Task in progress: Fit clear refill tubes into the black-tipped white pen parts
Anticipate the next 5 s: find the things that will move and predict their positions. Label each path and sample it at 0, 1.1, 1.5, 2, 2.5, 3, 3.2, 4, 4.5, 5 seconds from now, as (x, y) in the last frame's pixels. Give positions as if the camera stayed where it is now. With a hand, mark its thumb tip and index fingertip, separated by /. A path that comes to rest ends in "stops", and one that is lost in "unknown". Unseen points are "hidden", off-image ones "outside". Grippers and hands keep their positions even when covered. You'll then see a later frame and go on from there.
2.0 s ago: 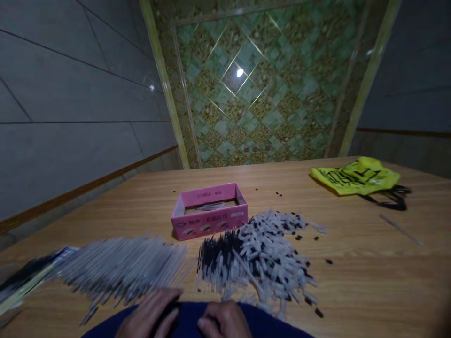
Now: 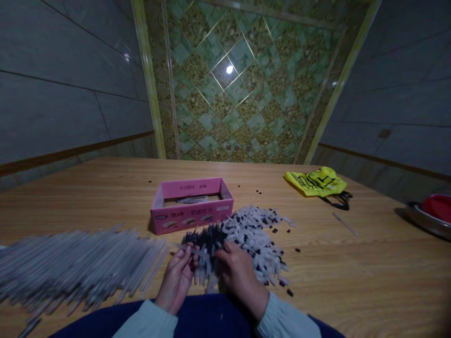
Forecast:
translucent pen barrel: (189, 248) (189, 250) (193, 252) (196, 257) (188, 246) (190, 248) (191, 249) (194, 255) (196, 256) (197, 259)
thin black ink refill: hidden (225, 243) (224, 248) (218, 255) hidden hidden hidden hidden hidden hidden
left hand: (193, 252)/(192, 246) (194, 252)/(192, 247) (196, 254)/(194, 251) (200, 255)/(196, 255) (185, 252)/(184, 248) (187, 252)/(186, 249) (188, 253)/(187, 249) (200, 253)/(195, 253) (201, 254)/(198, 255) (205, 257)/(202, 258)
right hand: (223, 263)/(217, 261) (238, 244)/(239, 241) (234, 249)/(233, 247) (224, 255)/(224, 250) (246, 262)/(241, 259) (246, 263)/(242, 261) (245, 260)/(242, 259) (224, 256)/(222, 251) (223, 260)/(221, 254) (226, 253)/(226, 268)

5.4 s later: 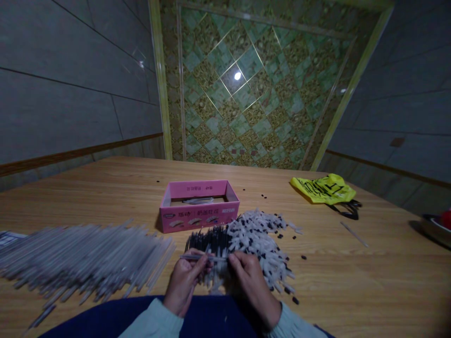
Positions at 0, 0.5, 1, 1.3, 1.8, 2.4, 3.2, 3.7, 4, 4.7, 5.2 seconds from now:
translucent pen barrel: (202, 258) (201, 257) (203, 257) (197, 253) (193, 252) (196, 254) (209, 258) (210, 264) (210, 266) (210, 269) (225, 228)
small black pen tip: (228, 259) (227, 260) (227, 262) (205, 274) (195, 279) (196, 281) hidden hidden hidden hidden hidden
translucent pen cap: hidden hidden hidden hidden hidden hidden (234, 249) (230, 257) (228, 261) (226, 266) (242, 239)
left hand: (209, 257)/(207, 258) (206, 255)/(204, 256) (208, 256)/(204, 256) (199, 250)/(200, 247) (195, 249)/(199, 242) (197, 251)/(202, 243) (210, 260)/(213, 254) (212, 264)/(216, 262) (213, 266)/(216, 267) (211, 269)/(216, 268) (170, 256)/(171, 251)
right hand: (230, 256)/(232, 271) (226, 261)/(228, 266) (227, 260)/(231, 275) (245, 243)/(249, 258) (240, 272)/(244, 267) (248, 252)/(242, 250) (238, 250)/(236, 245) (236, 255)/(231, 250) (233, 259)/(228, 256) (231, 266)/(230, 265) (249, 234)/(248, 231)

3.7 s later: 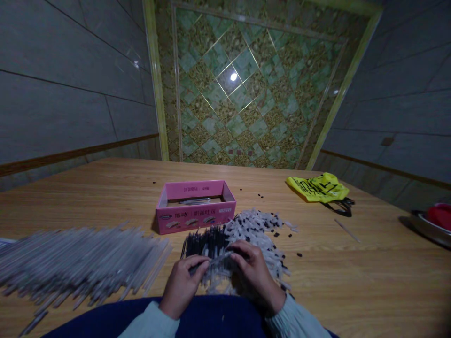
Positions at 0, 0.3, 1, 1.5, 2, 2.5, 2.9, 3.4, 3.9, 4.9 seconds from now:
translucent pen barrel: (207, 263) (207, 266) (207, 269) (221, 228) (199, 200) hidden hidden hidden hidden hidden
translucent pen cap: (227, 255) (224, 260) (223, 265) (239, 238) (216, 198) hidden hidden hidden hidden hidden
translucent pen barrel: hidden hidden hidden hidden hidden (172, 244) (185, 251) (187, 249) (187, 250) (194, 249)
left hand: (209, 263)/(212, 262) (210, 265)/(212, 266) (208, 268)/(213, 267) (167, 257)/(168, 252) (165, 263)/(166, 261) (173, 250)/(175, 246) (177, 248)/(182, 238) (195, 248)/(193, 248) (194, 249)/(191, 246) (193, 255)/(202, 244)
right hand: (232, 253)/(227, 249) (230, 258)/(225, 255) (228, 265)/(226, 263) (245, 233)/(245, 230) (218, 193)/(218, 191) (236, 242)/(233, 240) (240, 249)/(235, 248) (222, 269)/(215, 263) (212, 277)/(209, 276) (256, 244)/(256, 239)

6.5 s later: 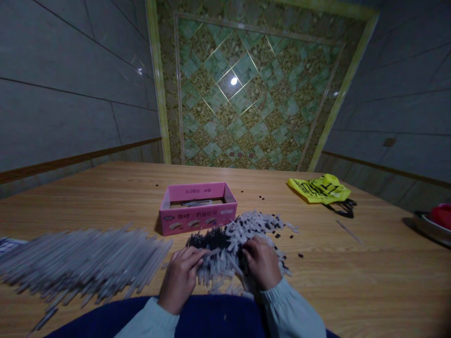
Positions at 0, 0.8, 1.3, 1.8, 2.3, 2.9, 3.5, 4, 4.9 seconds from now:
translucent pen barrel: (202, 253) (202, 253) (203, 254) (201, 256) (199, 259) (199, 259) stops
small black pen tip: hidden hidden (237, 246) (231, 249) (231, 250) (227, 256) (227, 258) stops
left hand: (200, 260)/(211, 249) (200, 260)/(210, 251) (201, 261)/(211, 250) (202, 262)/(213, 253) (203, 264)/(214, 255) (201, 266)/(214, 257) stops
right hand: (247, 249)/(245, 251) (243, 256)/(241, 254) (237, 247)/(237, 251) (232, 249)/(230, 252) (233, 250)/(232, 251) (229, 259)/(228, 254) (230, 260)/(227, 258) (230, 255)/(231, 268) (230, 257)/(230, 267)

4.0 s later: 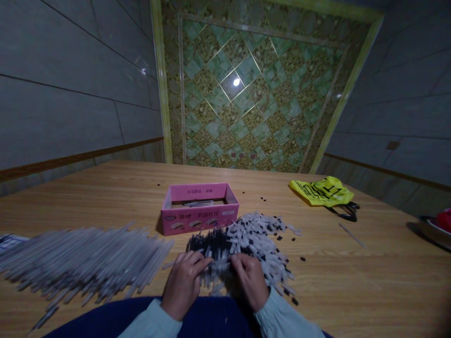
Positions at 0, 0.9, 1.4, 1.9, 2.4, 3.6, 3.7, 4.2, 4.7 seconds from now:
translucent pen barrel: (200, 263) (200, 264) (190, 258) (197, 255) (200, 257) (196, 257) (196, 257) (197, 260) (199, 261)
small black pen tip: (230, 262) (229, 262) (219, 271) (209, 280) (207, 283) hidden hidden hidden hidden
left hand: (201, 269)/(216, 260) (199, 269)/(217, 260) (198, 255)/(202, 246) (200, 251)/(197, 247) (205, 253)/(203, 250) (204, 253)/(198, 252) (204, 253)/(197, 253) (205, 255)/(198, 258) (208, 259)/(203, 262)
right hand: (232, 257)/(233, 270) (232, 259)/(231, 269) (244, 250)/(241, 251) (247, 255)/(237, 245) (250, 249)/(245, 237) (222, 271)/(221, 266) stops

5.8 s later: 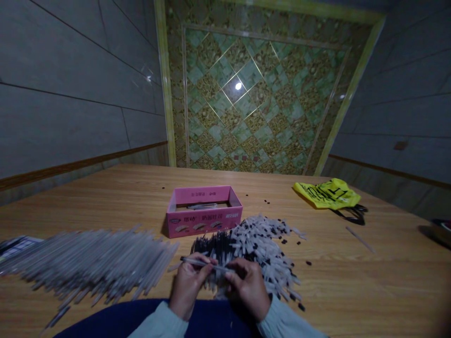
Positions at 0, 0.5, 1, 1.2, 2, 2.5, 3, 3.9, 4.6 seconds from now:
translucent pen barrel: (203, 265) (226, 228) (200, 205) hidden hidden hidden hidden hidden hidden
translucent pen cap: (226, 270) (243, 242) (217, 205) hidden hidden hidden hidden hidden hidden
translucent pen barrel: hidden hidden (179, 251) (180, 255) (194, 255) (197, 252) (195, 252) (198, 254) (169, 253)
thin black ink refill: hidden hidden hidden hidden hidden hidden (229, 251) (228, 266) hidden
left hand: (215, 263)/(210, 263) (169, 261)/(170, 252) (175, 258)/(177, 260) (177, 259)/(178, 259) (198, 250)/(198, 249) (200, 251)/(201, 250) (194, 251)/(194, 247) (197, 253)/(195, 253) (171, 247)/(170, 247)
right hand: (225, 273)/(225, 275) (242, 240)/(241, 237) (223, 204)/(221, 203) (221, 221)/(219, 218) (228, 272)/(222, 258) (230, 270)/(224, 265) (243, 265)/(235, 255) (242, 272)/(237, 266) (188, 310)/(189, 296)

